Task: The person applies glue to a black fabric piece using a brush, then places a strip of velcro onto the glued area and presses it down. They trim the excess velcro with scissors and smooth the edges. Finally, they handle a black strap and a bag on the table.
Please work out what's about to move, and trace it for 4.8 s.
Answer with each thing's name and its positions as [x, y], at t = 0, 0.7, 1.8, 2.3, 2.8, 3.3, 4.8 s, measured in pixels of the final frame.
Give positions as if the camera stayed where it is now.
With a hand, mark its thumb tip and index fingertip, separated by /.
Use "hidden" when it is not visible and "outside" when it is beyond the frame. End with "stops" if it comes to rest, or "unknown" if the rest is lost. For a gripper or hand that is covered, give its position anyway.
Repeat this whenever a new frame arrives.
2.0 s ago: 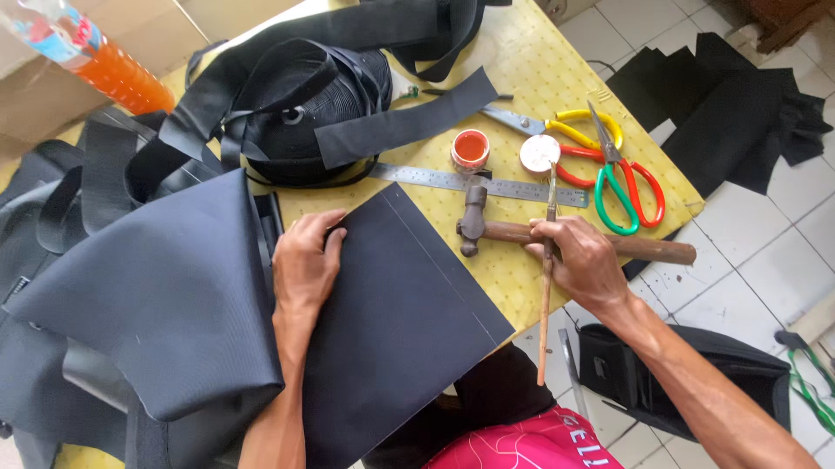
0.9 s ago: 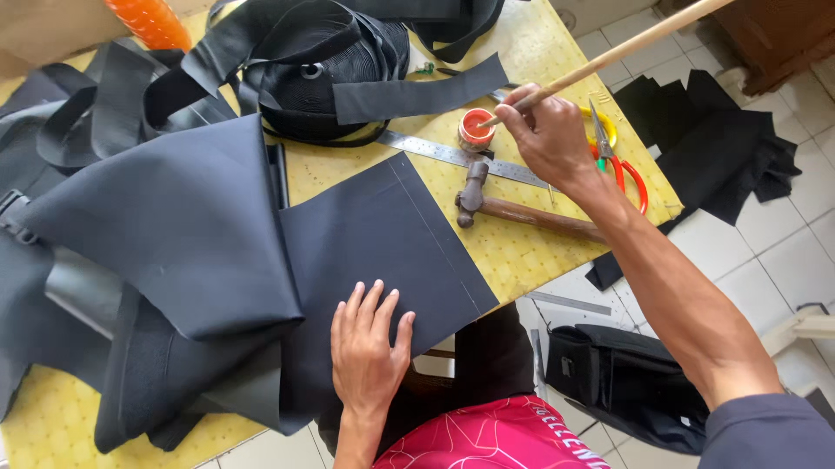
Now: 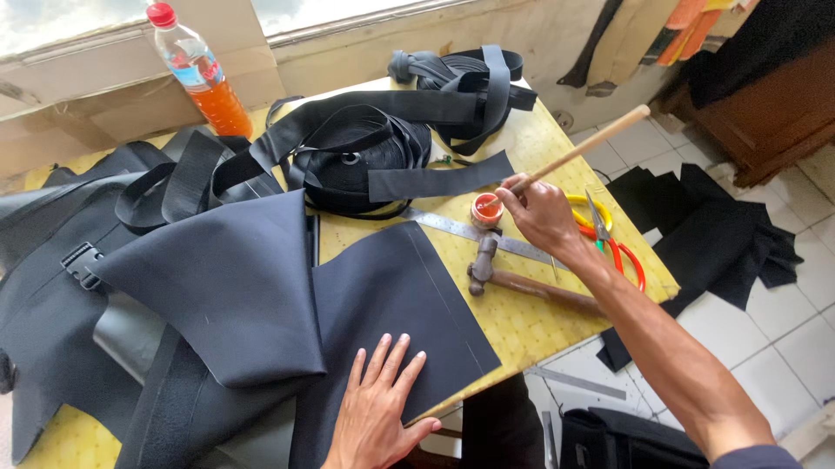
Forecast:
long wooden glue brush: [564, 159] [569, 149] [556, 176] [471, 159] [463, 167] [549, 238] [465, 160]
left hand: [440, 428]/[423, 355] [417, 347]/[394, 306] [420, 324]/[391, 287] [420, 323]/[392, 288] [421, 321]/[391, 284] stops
right hand: [498, 191]/[502, 192] [495, 188]/[497, 191] [467, 220]/[460, 226] [406, 214]/[407, 219] [413, 229]/[416, 237] [449, 245]/[448, 240] [404, 214]/[409, 220]

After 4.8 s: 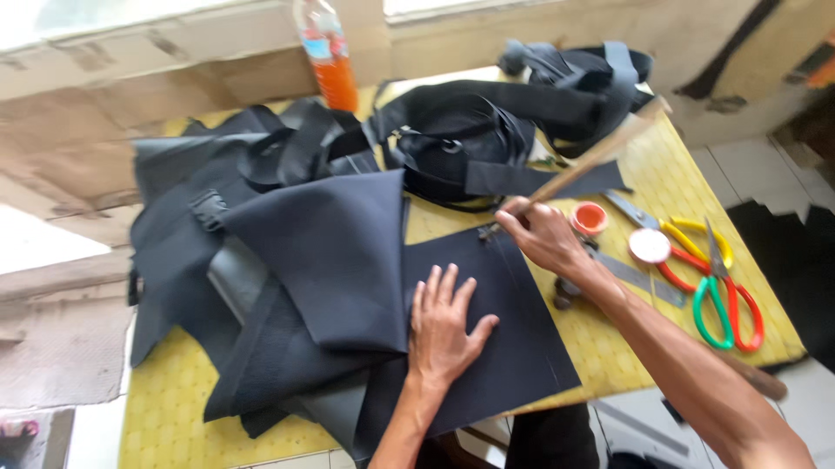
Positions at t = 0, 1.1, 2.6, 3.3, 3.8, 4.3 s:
long wooden glue brush: [577, 169] [613, 209] [713, 298] [663, 202] [620, 246] [588, 248]
right hand: [499, 215]/[501, 221] [510, 248]/[514, 246] [584, 302]/[590, 311] [623, 199]/[629, 203] [569, 265]/[566, 269] [524, 284]/[527, 285]

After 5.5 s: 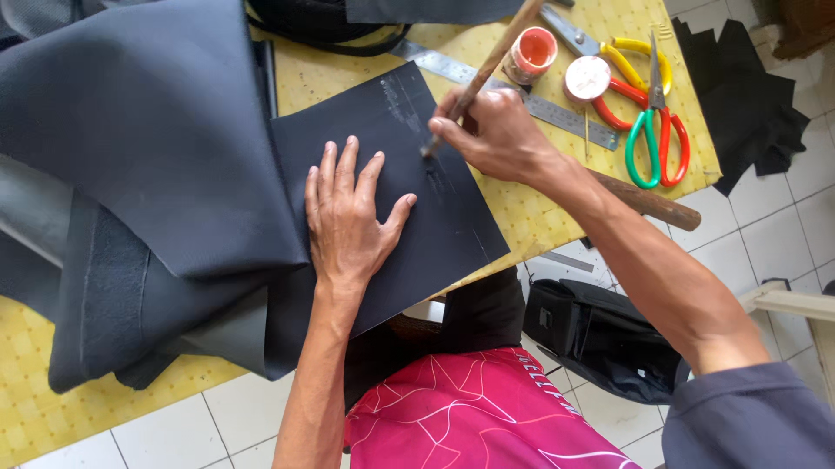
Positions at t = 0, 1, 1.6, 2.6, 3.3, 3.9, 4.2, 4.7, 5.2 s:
long wooden glue brush: [485, 72] [648, 198] [763, 111] [636, 55] [522, 124] [593, 112] [650, 203] [659, 219] [654, 193]
left hand: [409, 196]/[380, 156] [407, 192]/[380, 157] [426, 264]/[412, 220] [434, 264]/[415, 240] stops
right hand: [432, 121]/[441, 128] [492, 249]/[491, 245] [572, 129]/[574, 124] [572, 72]/[570, 88] [455, 219]/[457, 222] [459, 173]/[458, 167] [489, 241]/[490, 239] [497, 263]/[501, 262] [492, 250]/[493, 250]

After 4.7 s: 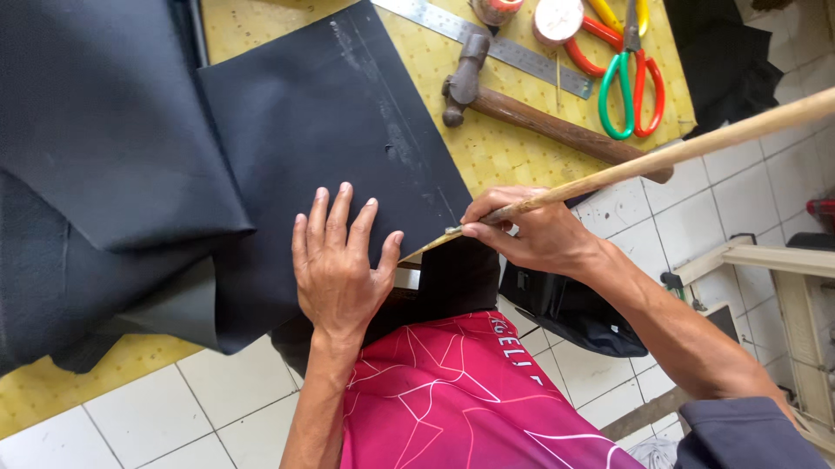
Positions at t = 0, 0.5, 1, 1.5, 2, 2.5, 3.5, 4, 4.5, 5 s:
long wooden glue brush: [626, 171] [622, 141] [546, 62] [547, 7] outside outside [514, 102] [541, 206] [531, 196] [539, 200]
left hand: [399, 231]/[372, 203] [400, 231]/[373, 202] [398, 231]/[373, 203] [398, 229]/[373, 201] [393, 227]/[371, 200] [394, 229]/[372, 200] [391, 230]/[369, 203] [393, 231]/[371, 204] [383, 244]/[373, 225] [269, 64]/[249, 2]
right hand: [460, 224]/[464, 223] [454, 211]/[456, 211] [384, 99]/[385, 92] [390, 100]/[392, 100] [343, 28]/[349, 30] [337, 14]/[343, 13] [387, 127]/[394, 128] [533, 123]/[542, 103] [526, 119]/[536, 98] [540, 122]/[556, 103]

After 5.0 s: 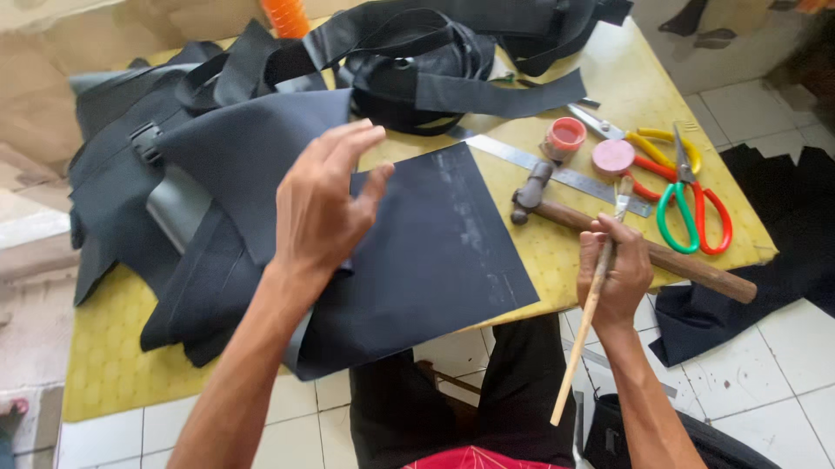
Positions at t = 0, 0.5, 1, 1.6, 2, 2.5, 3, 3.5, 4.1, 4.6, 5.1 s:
long wooden glue brush: [591, 302] [597, 289] [594, 293] [590, 305] [590, 306] [588, 306] [673, 294] [732, 82] [716, 82] [559, 173] [468, 189]
short black velcro strip: [502, 98] [514, 101] [446, 49] [426, 192] [394, 246] [388, 227] [394, 230] [405, 254] [408, 260] [416, 257] [419, 255]
left hand: [384, 165]/[382, 132] [430, 120]/[458, 87] [406, 63]/[417, 43] [347, 140]/[369, 137] [342, 172]/[377, 155] [439, 321]/[426, 275] [437, 314]/[428, 273] [417, 247]/[406, 204] [382, 181]/[363, 160] [397, 196]/[374, 173] [398, 196]/[374, 169]
right hand: [588, 233]/[601, 218] [589, 239]/[593, 229] [588, 239]/[590, 232] [587, 232]/[588, 225] [585, 235]/[586, 227] [580, 236]/[583, 228] [609, 223]/[612, 201] [585, 127]/[590, 125] [594, 118]/[599, 124] [505, 202]/[511, 196] [429, 257]/[434, 257]

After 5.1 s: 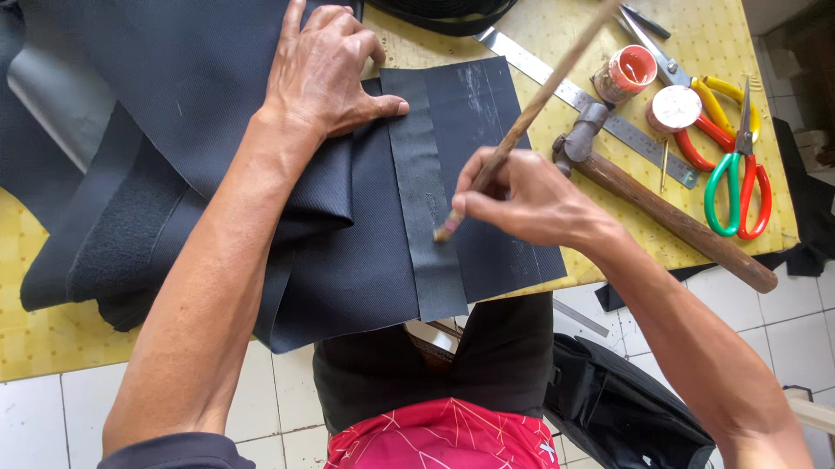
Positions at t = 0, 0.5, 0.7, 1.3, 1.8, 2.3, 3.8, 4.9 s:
long wooden glue brush: [524, 120] [593, 104] [579, 101] [548, 99] [607, 106] [595, 91] outside outside
short black velcro strip: [424, 193] [421, 192] [421, 196] [416, 196] [419, 199] [419, 200] [416, 207] [421, 214]
left hand: [408, 111]/[377, 66] [407, 111]/[377, 64] [407, 112]/[376, 66] [407, 114]/[377, 64] [407, 110]/[379, 63] [406, 106]/[376, 62] [392, 87]/[393, 69] [387, 90]/[384, 78]
right hand: [456, 205]/[461, 205] [470, 181]/[475, 179] [472, 193]/[476, 189] [425, 215]/[432, 218] [425, 145]/[431, 145] [446, 175]/[446, 173] [699, 40]/[700, 41] [409, 81]/[414, 77]

